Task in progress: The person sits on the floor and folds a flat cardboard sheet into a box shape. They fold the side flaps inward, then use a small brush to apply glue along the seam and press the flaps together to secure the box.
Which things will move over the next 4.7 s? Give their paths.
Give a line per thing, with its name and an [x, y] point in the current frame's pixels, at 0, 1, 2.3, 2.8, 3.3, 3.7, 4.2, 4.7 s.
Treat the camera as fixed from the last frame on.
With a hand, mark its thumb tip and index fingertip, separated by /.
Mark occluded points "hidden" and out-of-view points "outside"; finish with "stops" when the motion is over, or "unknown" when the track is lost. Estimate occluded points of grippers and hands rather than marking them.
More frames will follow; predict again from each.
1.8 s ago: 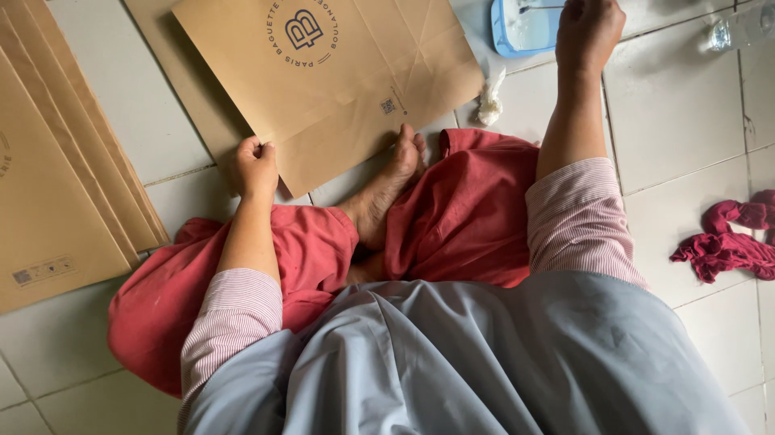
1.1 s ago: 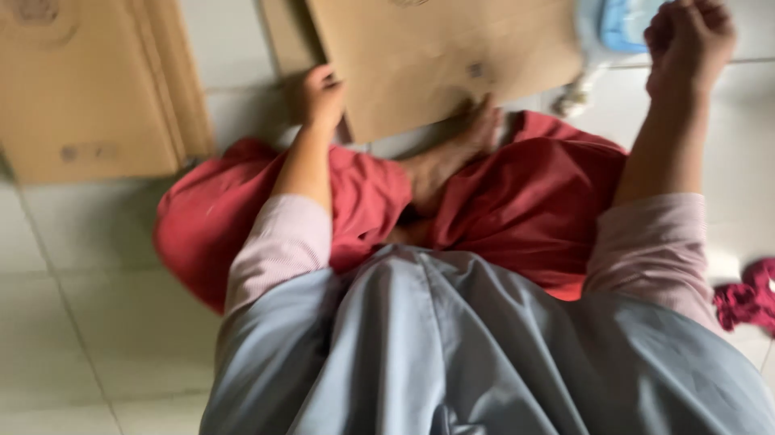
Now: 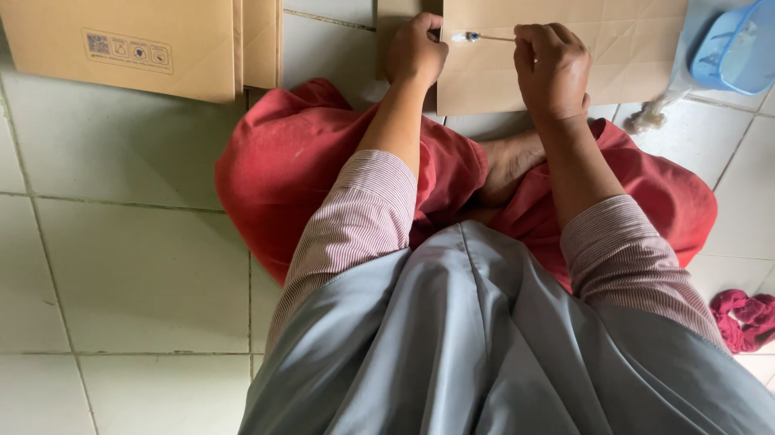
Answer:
brown cardboard sheet with logo: [581, 36] [568, 38] [563, 36] [565, 37] [585, 38] [539, 42] [573, 38] [564, 37]
small glue brush: [499, 39] [486, 37] [475, 29] [477, 31] [512, 29] [552, 30] [507, 43] [483, 42]
left hand: [432, 49]/[443, 23] [444, 20]/[445, 21] [441, 25]/[432, 25] stops
right hand: [527, 39]/[517, 35] [483, 38]/[480, 31] [484, 24]/[478, 24] [484, 27]/[480, 29] [525, 25]/[516, 28] [563, 29]/[555, 27] [501, 43]/[499, 38] [478, 41]/[474, 36]

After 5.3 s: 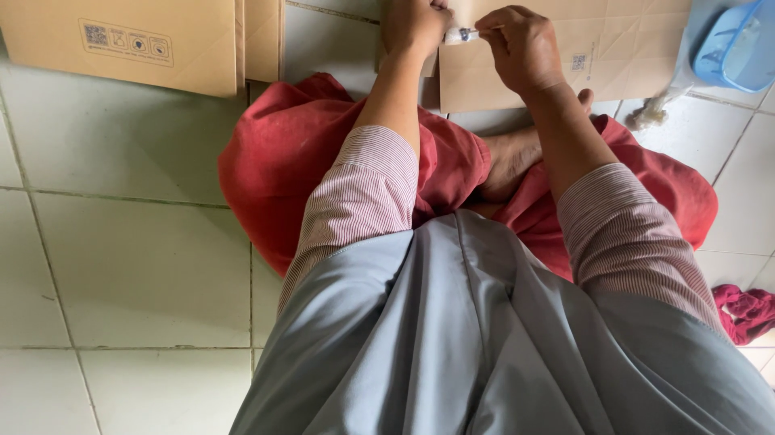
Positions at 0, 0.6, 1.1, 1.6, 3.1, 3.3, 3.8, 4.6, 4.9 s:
brown cardboard sheet with logo: [569, 31] [527, 45] [544, 40] [531, 44] [567, 37] [576, 37] [544, 41] [542, 17] outside
small glue brush: [487, 31] [522, 26] [566, 23] [540, 32] [480, 29] [497, 28] [549, 28] [734, 68] outside
right hand: [485, 27]/[478, 26] [521, 22]/[517, 21] [566, 20]/[560, 21] [536, 31]/[530, 28] [479, 27]/[474, 26] [502, 27]/[495, 25] [555, 29]/[548, 24] [741, 56]/[741, 64] outside

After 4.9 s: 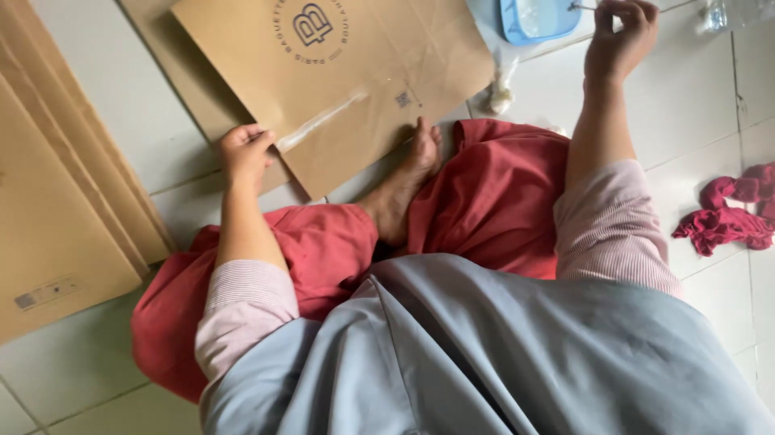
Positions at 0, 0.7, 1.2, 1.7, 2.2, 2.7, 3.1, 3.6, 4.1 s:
brown cardboard sheet with logo: [339, 73] [334, 73] [337, 75] [357, 87] [364, 89] [366, 90] [363, 94] stops
small glue brush: [592, 8] [549, 17] [548, 12] [474, 42] [397, 72] [415, 58] [380, 86] stops
right hand: [601, 8]/[598, 8] [543, 21]/[545, 15] [552, 9]/[561, 15] [523, 6]/[561, 26] [389, 69]/[391, 69] [409, 50]/[410, 58] [367, 83]/[371, 84] stops

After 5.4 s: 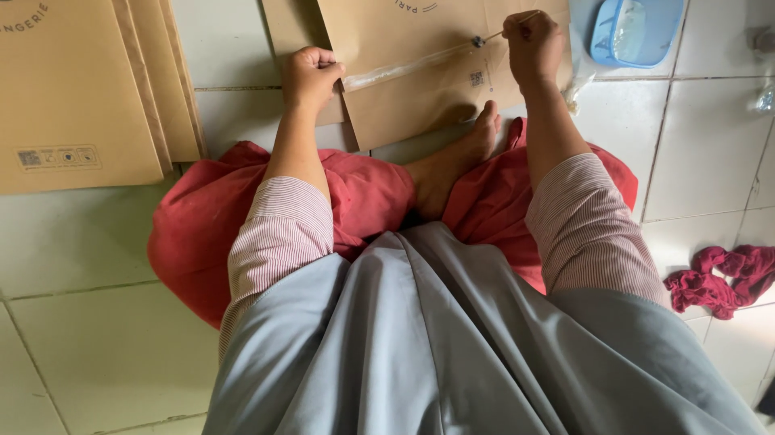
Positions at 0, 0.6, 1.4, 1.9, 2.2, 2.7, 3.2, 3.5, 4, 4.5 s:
brown cardboard sheet with logo: [442, 51] [439, 46] [417, 29] [418, 30] [428, 37] [429, 45] stops
small glue brush: [504, 30] [572, 14] [641, 38] [660, 34] [589, 16] [530, 29] [519, 38] [535, 32] [540, 29] [583, 18]
right hand: [511, 28]/[505, 28] [584, 20]/[595, 32] [641, 35]/[643, 33] [678, 39]/[669, 40] [604, 17]/[600, 13] [524, 24]/[526, 22] [509, 35]/[512, 30] [525, 29]/[529, 26] [532, 25]/[534, 22] [578, 19]/[576, 20]

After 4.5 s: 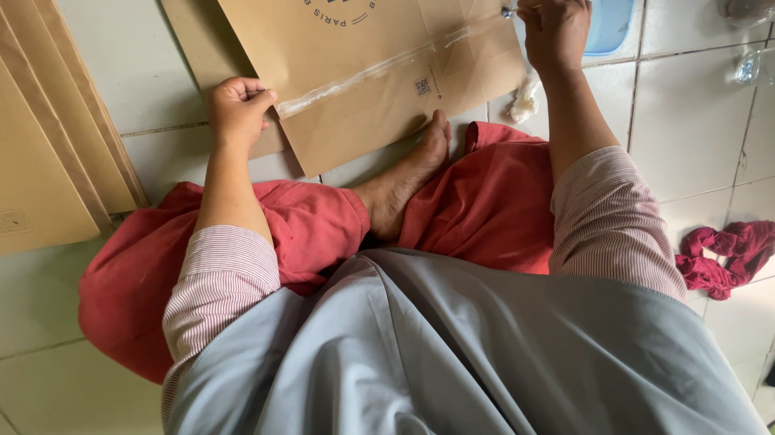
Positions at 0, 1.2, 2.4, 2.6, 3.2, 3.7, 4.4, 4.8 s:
small glue brush: [527, 8] hidden [506, 9] [496, 15] [514, 11] [527, 7] [513, 12] [483, 27]
right hand: [522, 10]/[520, 11] outside [504, 3]/[505, 12] [493, 8]/[492, 14] [501, 11]/[502, 13] [522, 8]/[520, 9] [501, 14]/[501, 12] [469, 29]/[470, 25]

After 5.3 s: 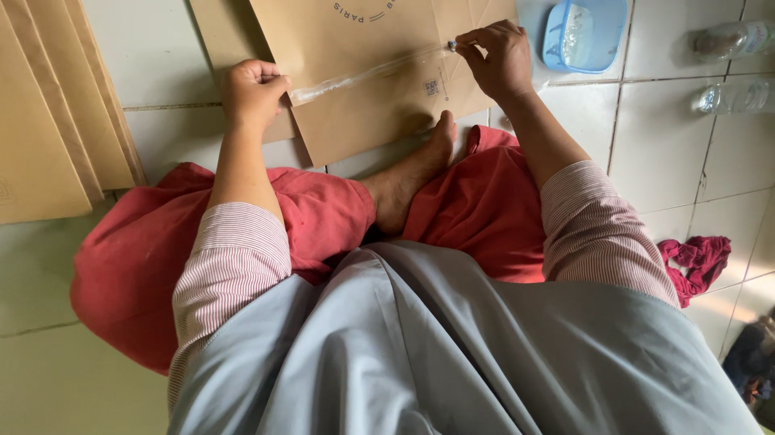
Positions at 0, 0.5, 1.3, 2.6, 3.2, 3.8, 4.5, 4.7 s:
brown cardboard sheet with logo: [387, 53] [387, 55] [396, 55] [385, 59] [382, 58] [372, 50] [390, 44] [399, 37]
small glue brush: [471, 43] [443, 51] [359, 73] [474, 45] [471, 37] [581, 27] stops
left hand: [285, 80]/[284, 76] [284, 80]/[283, 76] [289, 78]/[289, 73] [286, 79]/[285, 75] [282, 80]/[279, 77] [272, 74]/[268, 69] [272, 47]/[267, 36] [276, 38]/[275, 27]
right hand: [457, 44]/[459, 40] [427, 54]/[428, 49] [344, 76]/[343, 72] [469, 37]/[472, 34] [472, 31]/[471, 29] [613, 37]/[636, 27] [506, 60]/[520, 47] [512, 53]/[512, 50]

